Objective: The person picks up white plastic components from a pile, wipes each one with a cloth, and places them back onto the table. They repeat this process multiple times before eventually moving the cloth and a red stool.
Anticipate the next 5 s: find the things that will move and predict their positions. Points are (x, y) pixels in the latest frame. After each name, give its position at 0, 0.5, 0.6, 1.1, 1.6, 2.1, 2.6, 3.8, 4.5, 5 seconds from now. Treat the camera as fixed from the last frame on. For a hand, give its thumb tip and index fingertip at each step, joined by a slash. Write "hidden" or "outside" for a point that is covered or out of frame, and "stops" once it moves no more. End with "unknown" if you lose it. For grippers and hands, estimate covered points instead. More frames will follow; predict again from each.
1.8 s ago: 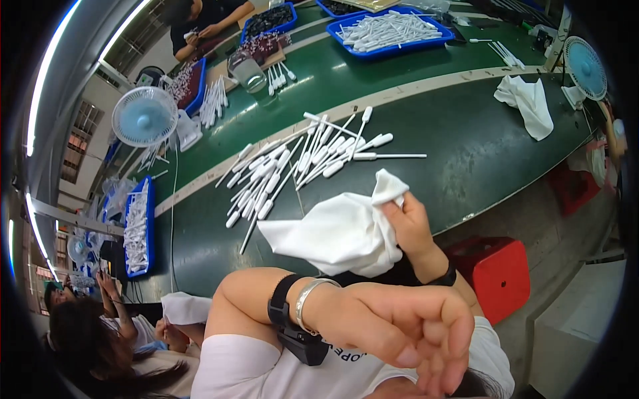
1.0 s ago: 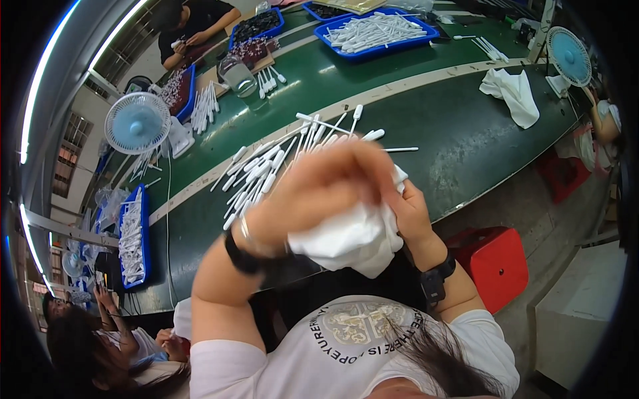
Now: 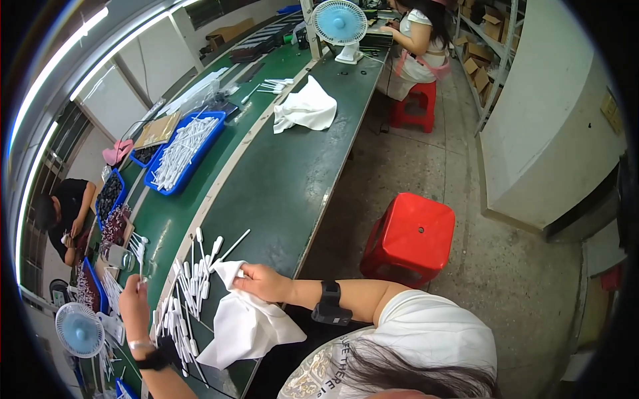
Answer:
white wiping cloth: (245, 321) (238, 319) (244, 313) (242, 323) (234, 332) (224, 344) (232, 331) (237, 329) (236, 343) (246, 351)
white plastic stick component: (141, 269) (210, 304) (228, 310) (231, 320) (224, 322) (235, 309) (247, 319) (242, 331) (221, 319) (194, 355)
left hand: (145, 289)/(143, 284) (244, 343)/(247, 339) (248, 337)/(253, 335) (247, 340)/(254, 338) (241, 336)/(247, 334) (248, 331)/(248, 327) (256, 338)/(256, 333) (243, 356)/(253, 351) (214, 344)/(221, 340) (174, 359)/(183, 353)
right hand: (234, 283)/(227, 278) (243, 280)/(235, 280) (254, 273)/(243, 275) (260, 276)/(244, 276) (248, 290)/(230, 300) (246, 326)/(236, 320) (240, 312)/(236, 305) (235, 278)/(228, 279) (231, 318)/(226, 318) (236, 320)/(233, 325)

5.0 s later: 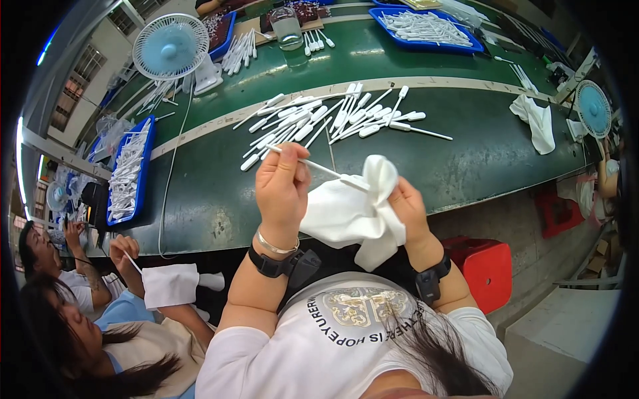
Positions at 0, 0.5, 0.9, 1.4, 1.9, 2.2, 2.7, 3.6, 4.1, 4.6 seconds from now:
white wiping cloth: (354, 214) (343, 219) (347, 216) (331, 217) (343, 219) (358, 220) (386, 181) (424, 211) (402, 180) (402, 173)
white plastic stick component: (318, 168) (335, 180) (324, 172) (339, 167) (373, 183) (397, 170) (400, 43) hidden hidden hidden
left hand: (290, 149)/(307, 154) (316, 165)/(328, 171) (314, 162)/(325, 164) (355, 182)/(359, 178) (368, 188)/(367, 177) (375, 179)/(377, 167) (392, 50)/(386, 52) (434, 213)/(472, 198) (409, 219)/(440, 214) (408, 219)/(440, 214)
right hand: (388, 184)/(372, 183) (364, 195)/(349, 192) (378, 179)/(359, 177) (369, 197)/(362, 182) (372, 181)/(362, 171) (385, 173)/(370, 169) (419, 189)/(413, 181) (433, 175)/(430, 166) (456, 279)/(438, 281) (476, 289)/(464, 286)

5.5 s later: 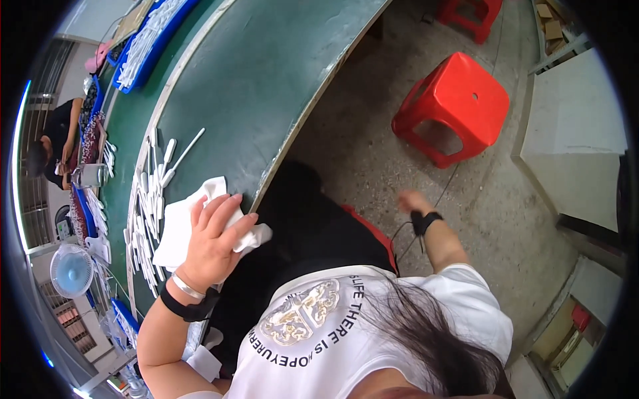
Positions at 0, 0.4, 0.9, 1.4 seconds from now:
white wiping cloth: (192, 224) (192, 234) (187, 252) (192, 242)
left hand: (239, 242)/(255, 220) (235, 269)/(248, 251) (231, 271)/(247, 263) (248, 266)/(256, 242)
right hand: (403, 196)/(401, 202) (380, 227)/(374, 220) (397, 189)/(392, 189) (408, 150)/(403, 153)

